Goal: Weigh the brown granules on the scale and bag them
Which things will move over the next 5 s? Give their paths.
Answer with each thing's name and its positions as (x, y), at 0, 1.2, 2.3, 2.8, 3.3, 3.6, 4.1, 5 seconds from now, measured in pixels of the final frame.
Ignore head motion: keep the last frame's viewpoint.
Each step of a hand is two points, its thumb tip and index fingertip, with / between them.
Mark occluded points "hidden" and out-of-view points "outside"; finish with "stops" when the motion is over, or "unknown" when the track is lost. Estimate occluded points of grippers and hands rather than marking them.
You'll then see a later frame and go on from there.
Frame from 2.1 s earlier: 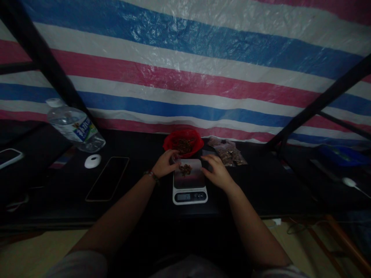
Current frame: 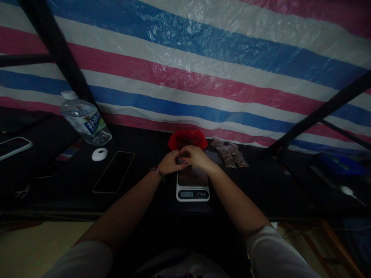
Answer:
portion of brown granules: (185, 157) (191, 168) (188, 169) (187, 157) (180, 158) (178, 158) (178, 159) (180, 160)
left hand: (187, 165)/(186, 157) (182, 156)/(182, 150) (182, 157)/(182, 151) (184, 161)/(185, 153) (185, 163)/(185, 156) (184, 161)/(185, 153) stops
right hand: (183, 159)/(180, 155) (194, 172)/(189, 164) (189, 171)/(184, 172) (191, 159)/(187, 159) (183, 155)/(180, 156) (194, 170)/(192, 167) (184, 156)/(183, 155) (187, 155)/(185, 156)

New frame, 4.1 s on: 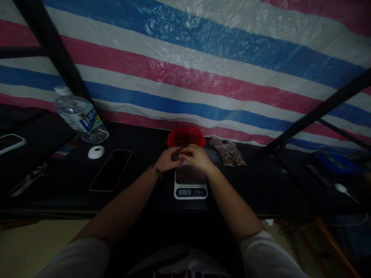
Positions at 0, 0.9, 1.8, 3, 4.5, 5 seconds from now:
small clear zip bag: (177, 156) (180, 157) (187, 156) (185, 160) (187, 161) (183, 152)
portion of brown granules: (176, 157) (179, 158) (188, 158) (187, 162) (189, 162) (187, 154)
left hand: (182, 160)/(183, 150) (183, 161)/(184, 150) (189, 161)/(190, 156) (183, 152)/(182, 152) (183, 153)/(181, 153) (176, 147)/(176, 149)
right hand: (182, 155)/(181, 153) (186, 153)/(183, 154) (192, 155)/(192, 145) (192, 153)/(191, 154) (195, 151)/(192, 154) (186, 157)/(187, 152)

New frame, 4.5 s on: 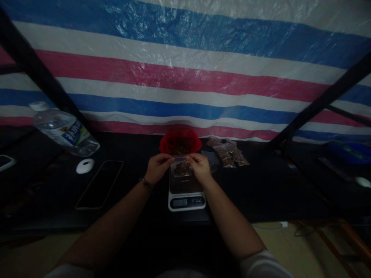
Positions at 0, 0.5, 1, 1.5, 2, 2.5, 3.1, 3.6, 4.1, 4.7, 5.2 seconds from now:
small clear zip bag: (181, 167) (176, 158) (227, 146) (228, 150) stops
portion of brown granules: (182, 169) (179, 161) (227, 152) hidden hidden hidden hidden hidden hidden hidden hidden
left hand: (174, 159)/(173, 160) (167, 154)/(167, 156) (166, 152)/(167, 155) (174, 156)/(175, 155) (187, 157)/(192, 150) (191, 153)/(193, 151) (185, 149)/(184, 148) (185, 144)/(180, 146) unknown
right hand: (187, 157)/(185, 160) (178, 164)/(179, 158) (235, 138)/(234, 142) (209, 171)/(206, 162) (206, 154)/(205, 148) (205, 155)/(204, 147) (191, 149)/(193, 139) (187, 150)/(184, 146) (191, 147)/(189, 144) (193, 153)/(191, 144) (192, 142)/(188, 142)

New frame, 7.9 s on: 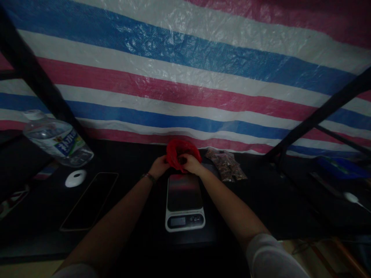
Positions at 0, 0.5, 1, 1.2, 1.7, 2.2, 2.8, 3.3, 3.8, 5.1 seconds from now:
portion of brown granules: hidden (186, 158) (187, 158) (192, 159) (206, 173) (206, 175) (197, 183) (192, 186) stops
left hand: (176, 164)/(175, 162) (172, 162)/(171, 157) (165, 155)/(172, 152) (171, 166)/(178, 167) (182, 159)/(181, 158) unknown
right hand: (178, 167)/(176, 160) (182, 162)/(181, 156) (184, 162)/(184, 155) (187, 163)/(189, 155) (199, 179)/(199, 168) (200, 181)/(198, 170) (198, 183)/(196, 169) (203, 172)/(200, 165) (203, 172)/(200, 166) (199, 172)/(197, 162)

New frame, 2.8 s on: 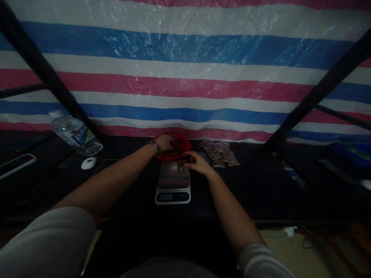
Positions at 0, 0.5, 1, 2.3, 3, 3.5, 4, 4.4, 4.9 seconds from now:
left hand: (173, 149)/(174, 147) (173, 170)/(174, 169) (174, 172)/(176, 172) (170, 152)/(172, 154) unknown
right hand: (184, 166)/(183, 154) (189, 157)/(188, 152) (190, 157)/(188, 152) (187, 158)/(186, 149) (189, 157)/(188, 148) (189, 156)/(187, 150) (189, 157)/(187, 151) (188, 157)/(187, 152) (188, 158)/(185, 154)

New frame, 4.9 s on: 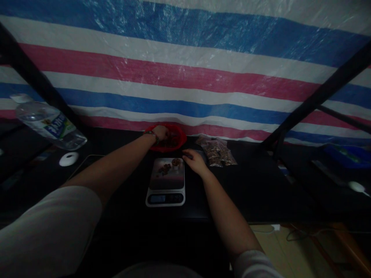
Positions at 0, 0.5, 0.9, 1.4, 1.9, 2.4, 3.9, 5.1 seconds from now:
small clear zip bag: hidden hidden hidden (192, 154) (191, 154) (187, 154) (155, 157) (155, 158)
left hand: (167, 138)/(168, 137) (166, 151)/(168, 151) (167, 171)/(169, 172) (165, 173)/(171, 164) (163, 153)/(166, 151) (157, 154)/(161, 151) (155, 157)/(157, 159) (156, 158)/(158, 157)
right hand: (183, 156)/(181, 152) (184, 156)/(182, 152) (186, 155)/(183, 152) (187, 158)/(186, 152) (190, 159)/(188, 157) (191, 159)/(186, 157) (155, 163)/(153, 156) (160, 159)/(154, 153)

